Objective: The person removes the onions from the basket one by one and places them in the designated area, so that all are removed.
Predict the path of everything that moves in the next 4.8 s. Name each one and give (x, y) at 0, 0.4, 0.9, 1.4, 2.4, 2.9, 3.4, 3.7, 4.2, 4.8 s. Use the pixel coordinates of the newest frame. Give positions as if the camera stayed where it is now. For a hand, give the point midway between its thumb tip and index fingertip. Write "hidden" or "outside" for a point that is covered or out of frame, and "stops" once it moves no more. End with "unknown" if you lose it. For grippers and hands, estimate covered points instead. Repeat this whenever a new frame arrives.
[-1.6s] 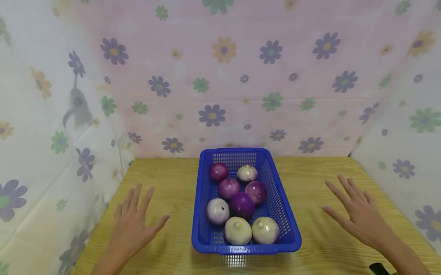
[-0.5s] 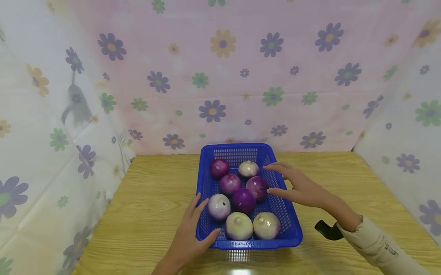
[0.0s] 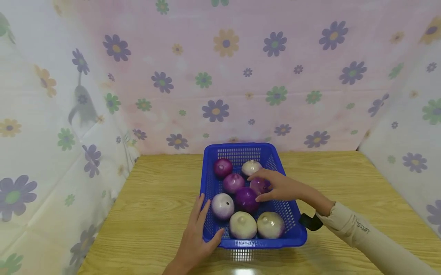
dark purple onion: (247, 200) (247, 200) (242, 200) (242, 196) (260, 169) (272, 156) (284, 151) (289, 153) (292, 158) (290, 161)
right hand: (256, 191) (248, 198) (245, 203) (243, 196) (266, 164) (281, 151) (294, 146) (298, 149) (301, 154) (296, 157)

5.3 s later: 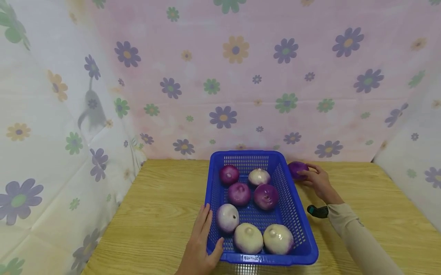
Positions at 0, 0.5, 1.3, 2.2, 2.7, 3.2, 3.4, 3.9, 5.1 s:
right hand: (307, 168) (309, 168) (307, 165) (289, 166) (276, 175) (259, 184) (252, 190) (237, 204) (225, 217)

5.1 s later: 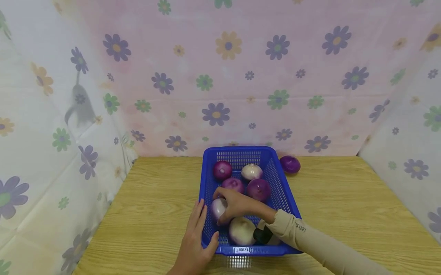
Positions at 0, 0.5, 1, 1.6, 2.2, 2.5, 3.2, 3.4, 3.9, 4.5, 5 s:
pale lilac onion: (221, 210) (222, 202) (230, 196) (240, 186) (249, 175) (255, 173) (272, 166) (279, 164) (293, 166) (305, 169) (312, 169)
right hand: (220, 212) (222, 202) (229, 196) (239, 185) (250, 174) (257, 170) (275, 163) (281, 161) (292, 161) (306, 163) (311, 162)

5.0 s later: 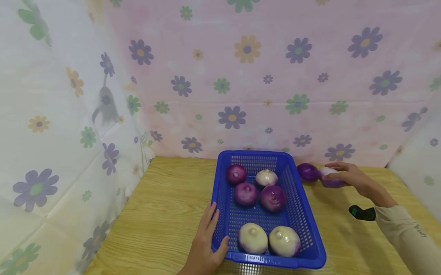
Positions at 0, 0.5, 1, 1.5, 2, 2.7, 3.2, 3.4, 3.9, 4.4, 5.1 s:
right hand: (332, 171) (333, 171) (332, 171) (332, 170) (336, 167) (324, 165) (308, 167) (304, 168) (291, 170) (273, 172) (259, 180)

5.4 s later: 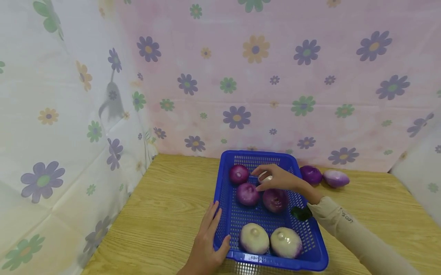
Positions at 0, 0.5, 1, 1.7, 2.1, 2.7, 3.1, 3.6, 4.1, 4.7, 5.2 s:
pinkish purple onion: (247, 194) (246, 195) (240, 196) (238, 198) (238, 199) (240, 192) (247, 183) (259, 179) (271, 175) (288, 172) (306, 174)
right hand: (259, 183) (252, 188) (242, 192) (240, 196) (238, 200) (241, 190) (249, 182) (260, 177) (274, 173) (293, 170) (311, 171)

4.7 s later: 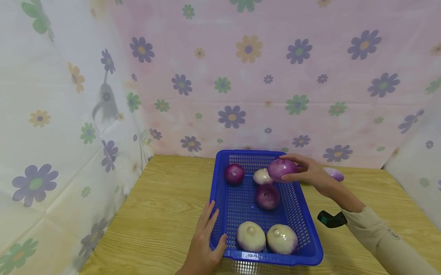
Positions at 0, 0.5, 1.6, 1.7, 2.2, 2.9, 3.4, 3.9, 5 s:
pinkish purple onion: (283, 170) (300, 172) (335, 171) (337, 171) (348, 171) (359, 176) (362, 180) stops
right hand: (288, 168) (306, 168) (341, 168) (343, 168) (355, 168) (368, 172) (369, 175) (363, 176) (369, 175)

